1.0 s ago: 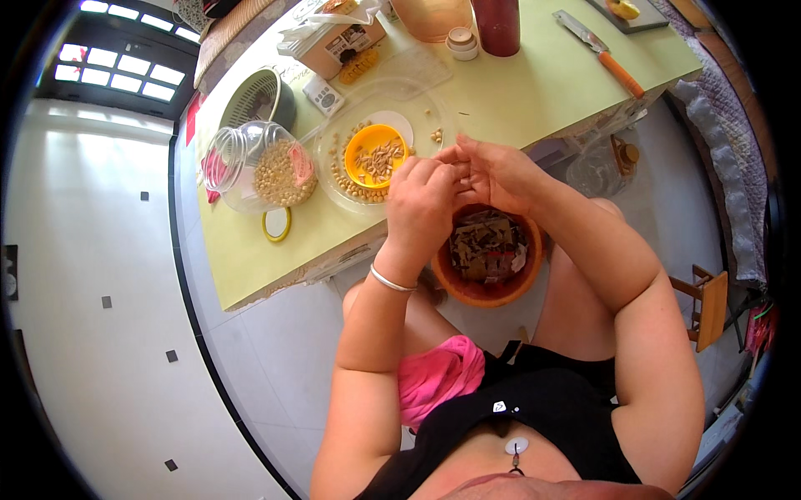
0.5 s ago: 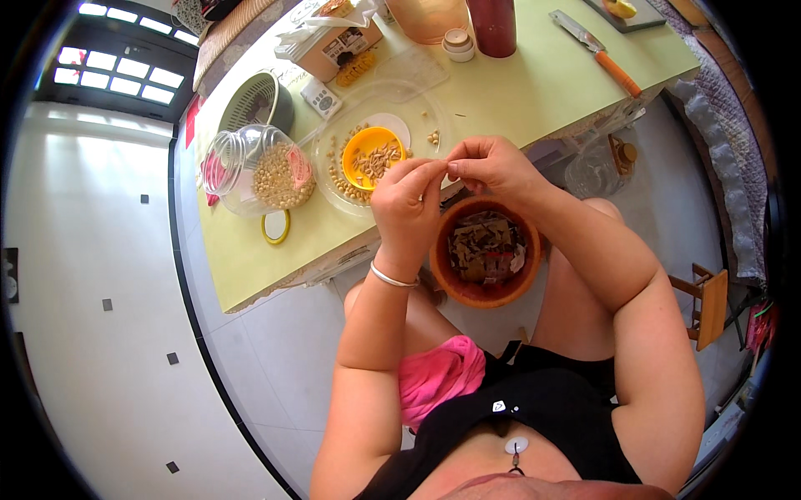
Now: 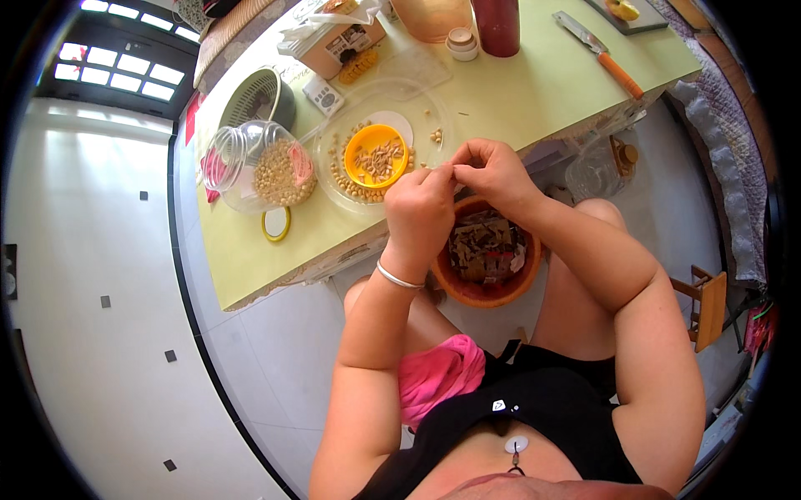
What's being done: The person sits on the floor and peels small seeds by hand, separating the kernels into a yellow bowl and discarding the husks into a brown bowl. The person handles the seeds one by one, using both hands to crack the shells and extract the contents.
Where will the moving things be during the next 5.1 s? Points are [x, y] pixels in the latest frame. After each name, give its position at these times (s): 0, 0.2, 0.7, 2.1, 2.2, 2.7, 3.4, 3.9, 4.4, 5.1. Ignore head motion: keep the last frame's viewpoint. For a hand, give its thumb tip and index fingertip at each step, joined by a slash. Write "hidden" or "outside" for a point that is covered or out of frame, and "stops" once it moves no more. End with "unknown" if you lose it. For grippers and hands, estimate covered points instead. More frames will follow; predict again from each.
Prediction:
shallow yellow plastic bowl: [377, 156] [377, 156] [377, 156] [377, 156] [377, 156] [377, 156] [378, 155] [343, 156] [358, 156] [379, 158]
pile of peeled seed kernels: [379, 160] [379, 160] [379, 160] [379, 160] [379, 160] [379, 160] [378, 160] [343, 161] [355, 163] [373, 168]
left hand: [452, 175]/[450, 168] [451, 176]/[450, 165] [446, 177]/[443, 167] [441, 184]/[438, 166] [443, 181]/[442, 168] [370, 157]/[370, 153] [400, 177]/[346, 142] [365, 169]/[313, 149] [381, 171]/[324, 144] [408, 185]/[341, 132]
right hand: [451, 169]/[450, 171] [454, 167]/[453, 170] [455, 169]/[458, 172] [451, 178]/[450, 179] [452, 176]/[451, 177] [459, 197]/[450, 194] [463, 215]/[453, 213] [464, 216]/[459, 213] [480, 118]/[465, 106] [464, 147]/[452, 130]

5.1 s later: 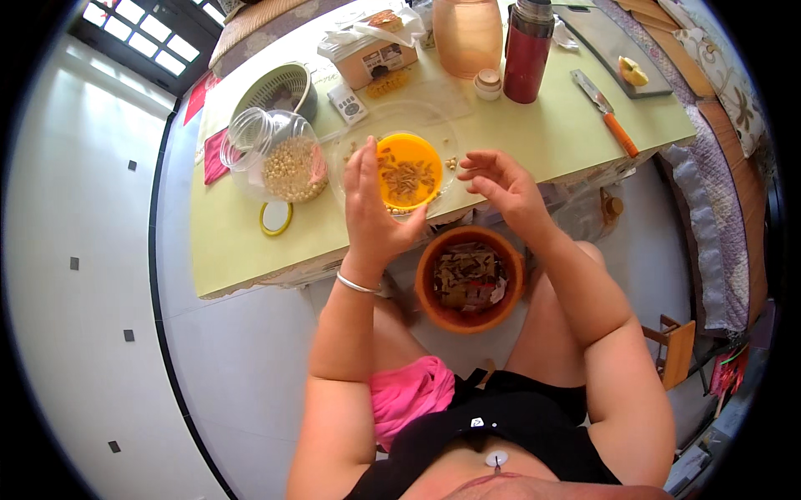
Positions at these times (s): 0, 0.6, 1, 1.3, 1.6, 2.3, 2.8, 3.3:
shallow yellow plastic bowl: [405, 170] [464, 166] [480, 169] [481, 170] [457, 151] [479, 179] [423, 148] [505, 174]
pile of peeled seed kernels: [405, 176] [479, 175] [471, 182] [467, 186] [462, 191] [464, 193] [466, 194] [549, 149]
left hand: [420, 202]/[373, 139] [477, 202]/[441, 134] [476, 206]/[480, 135] [480, 208]/[489, 136] [462, 191]/[433, 108] [476, 217]/[481, 142] [384, 167]/[400, 120] [505, 199]/[485, 146]
right hand: [478, 176]/[468, 160] [487, 151]/[460, 146] [479, 149]/[453, 143] [471, 152]/[446, 145] [462, 158]/[437, 153] [456, 163]/[435, 152] [463, 162]/[446, 171] [554, 133]/[542, 131]

